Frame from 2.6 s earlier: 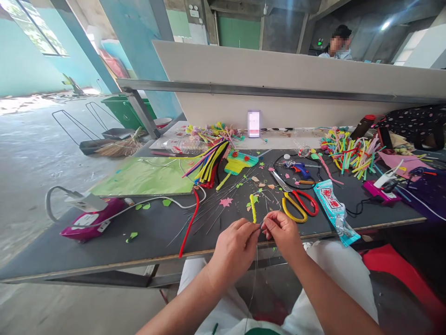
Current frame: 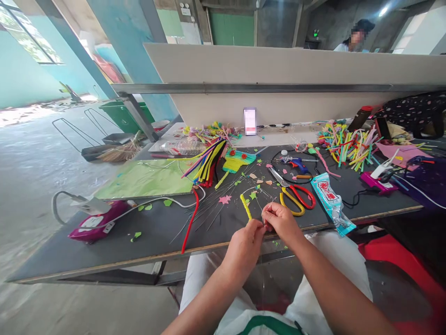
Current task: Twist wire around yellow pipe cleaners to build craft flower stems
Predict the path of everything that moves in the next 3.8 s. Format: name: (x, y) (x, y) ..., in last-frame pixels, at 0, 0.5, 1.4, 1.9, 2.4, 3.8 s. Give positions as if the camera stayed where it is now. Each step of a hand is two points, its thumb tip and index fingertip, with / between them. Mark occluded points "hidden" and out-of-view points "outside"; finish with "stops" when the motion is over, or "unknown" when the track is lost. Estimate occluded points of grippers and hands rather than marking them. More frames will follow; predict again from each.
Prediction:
yellow pipe cleaner stem with thin wire: (249, 216) (254, 216) (252, 225) (252, 223) (251, 213) (264, 220)
left hand: (260, 228)/(262, 233) (263, 222)/(265, 214) (274, 233)/(268, 234) (272, 231)/(267, 230) (266, 212)/(263, 217) (263, 193)/(261, 201)
right hand: (263, 213)/(263, 216) (267, 212)/(268, 216) (268, 218)/(268, 223) (267, 216)/(267, 219) (264, 217)/(264, 202) (260, 218)/(258, 219)

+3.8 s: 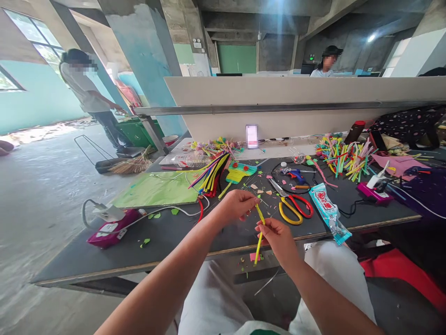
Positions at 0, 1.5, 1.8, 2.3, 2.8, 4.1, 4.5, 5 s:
yellow pipe cleaner stem with thin wire: (263, 226) (268, 221) (269, 221) (266, 223) (265, 247) (261, 264) (271, 260) (269, 263)
left hand: (261, 201)/(260, 208) (257, 216)/(262, 214) (256, 216)/(263, 216) (255, 211)/(259, 216) (258, 220)/(261, 229) (263, 235)/(264, 239) stops
right hand: (259, 224)/(258, 226) (263, 221)/(263, 221) (263, 221)/(263, 221) (264, 220)/(261, 222) (272, 222)/(263, 218) (274, 224)/(274, 229) (271, 227)/(274, 232) (268, 232)/(269, 236)

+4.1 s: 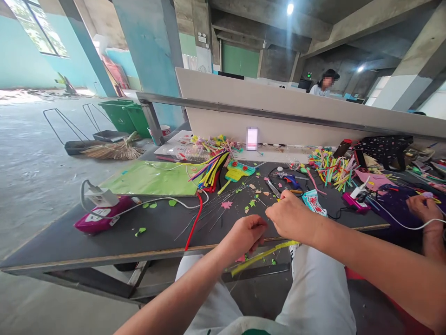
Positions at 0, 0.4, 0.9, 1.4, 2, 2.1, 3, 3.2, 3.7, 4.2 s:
yellow pipe cleaner stem with thin wire: (265, 254) (273, 250) (270, 254) (270, 256) (253, 256) (249, 251) (257, 234) (258, 237) (251, 241) (254, 239)
left hand: (268, 228)/(268, 232) (267, 231)/(268, 235) (266, 232)/(267, 235) (272, 243)/(274, 235) (267, 245)/(265, 243) (263, 236)/(261, 236) (254, 217)/(252, 220) (251, 215)/(249, 219) (253, 214)/(251, 219) (255, 219)/(252, 222)
right hand: (278, 220)/(277, 224) (275, 221)/(278, 227) (272, 226)/(273, 230) (269, 228)/(268, 227) (257, 211)/(254, 213) (264, 206)/(258, 210) (265, 202)/(267, 208) (267, 205)/(265, 203) (255, 208)/(253, 211) (255, 209)/(255, 211)

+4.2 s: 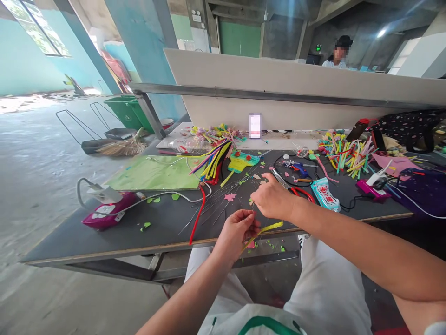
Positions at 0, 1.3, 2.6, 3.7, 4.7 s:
left hand: (258, 213)/(255, 215) (251, 229)/(253, 229) (250, 224)/(247, 224) (257, 233)/(254, 234) (247, 231)/(246, 231)
right hand: (259, 202)/(258, 203) (261, 216)/(258, 223) (267, 243)/(265, 242) (255, 246)/(254, 248) (258, 245)/(257, 249)

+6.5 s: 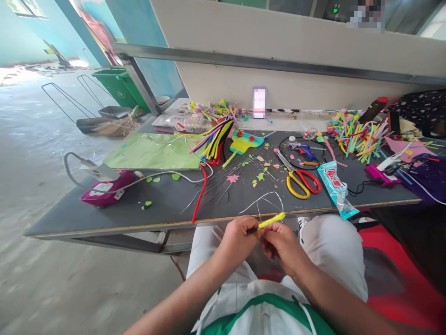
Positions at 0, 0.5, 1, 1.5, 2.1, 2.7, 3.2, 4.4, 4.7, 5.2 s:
yellow pipe cleaner stem with thin wire: (263, 224) (253, 225) (271, 201) (294, 212) (278, 210) (259, 197) (254, 196) (252, 192) (254, 193) (257, 188)
left hand: (263, 229)/(259, 240) (264, 236)/(261, 235) (259, 204)/(262, 181) (278, 181)/(281, 168) (281, 176)/(280, 178) (260, 150)/(259, 159) (250, 155)/(252, 164) (254, 156)/(249, 164) (255, 154)/(247, 163) (268, 195)/(267, 191)
right hand: (261, 232)/(262, 236) (273, 214)/(262, 209) (298, 165)/(291, 169) (292, 167)/(287, 171) (293, 170)/(286, 174) (260, 204)/(250, 196) (259, 208)/(248, 205) (253, 198)/(246, 195) (252, 201)/(249, 211) (258, 202)/(250, 216)

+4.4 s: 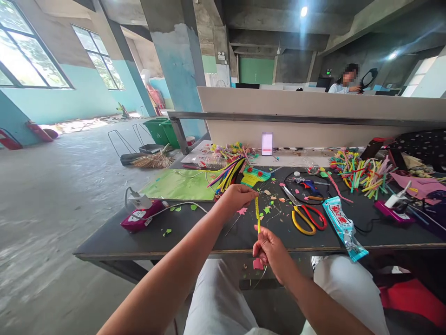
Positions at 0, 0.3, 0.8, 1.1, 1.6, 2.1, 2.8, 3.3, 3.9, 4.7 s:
yellow pipe cleaner stem with thin wire: (259, 224) (259, 225) (262, 220) (260, 235) (259, 238) (262, 245) (267, 250) (273, 247) (279, 247) (270, 247)
left hand: (260, 192)/(256, 199) (261, 192)/(255, 198) (271, 227)/(271, 223) (276, 237)/(271, 230) (272, 240)/(270, 237) (277, 250)/(272, 250) (282, 255)/(277, 254) (278, 247)/(276, 259) (284, 253)/(276, 265) (274, 245)/(270, 258)
right hand: (259, 230)/(253, 227) (258, 232)/(255, 243) (263, 234)/(256, 247) (256, 243)/(250, 250) (283, 234)/(282, 232) (292, 227)/(281, 225) (284, 221)/(280, 231) (279, 223)/(280, 232) (282, 224)/(285, 235) (280, 222)/(277, 229)

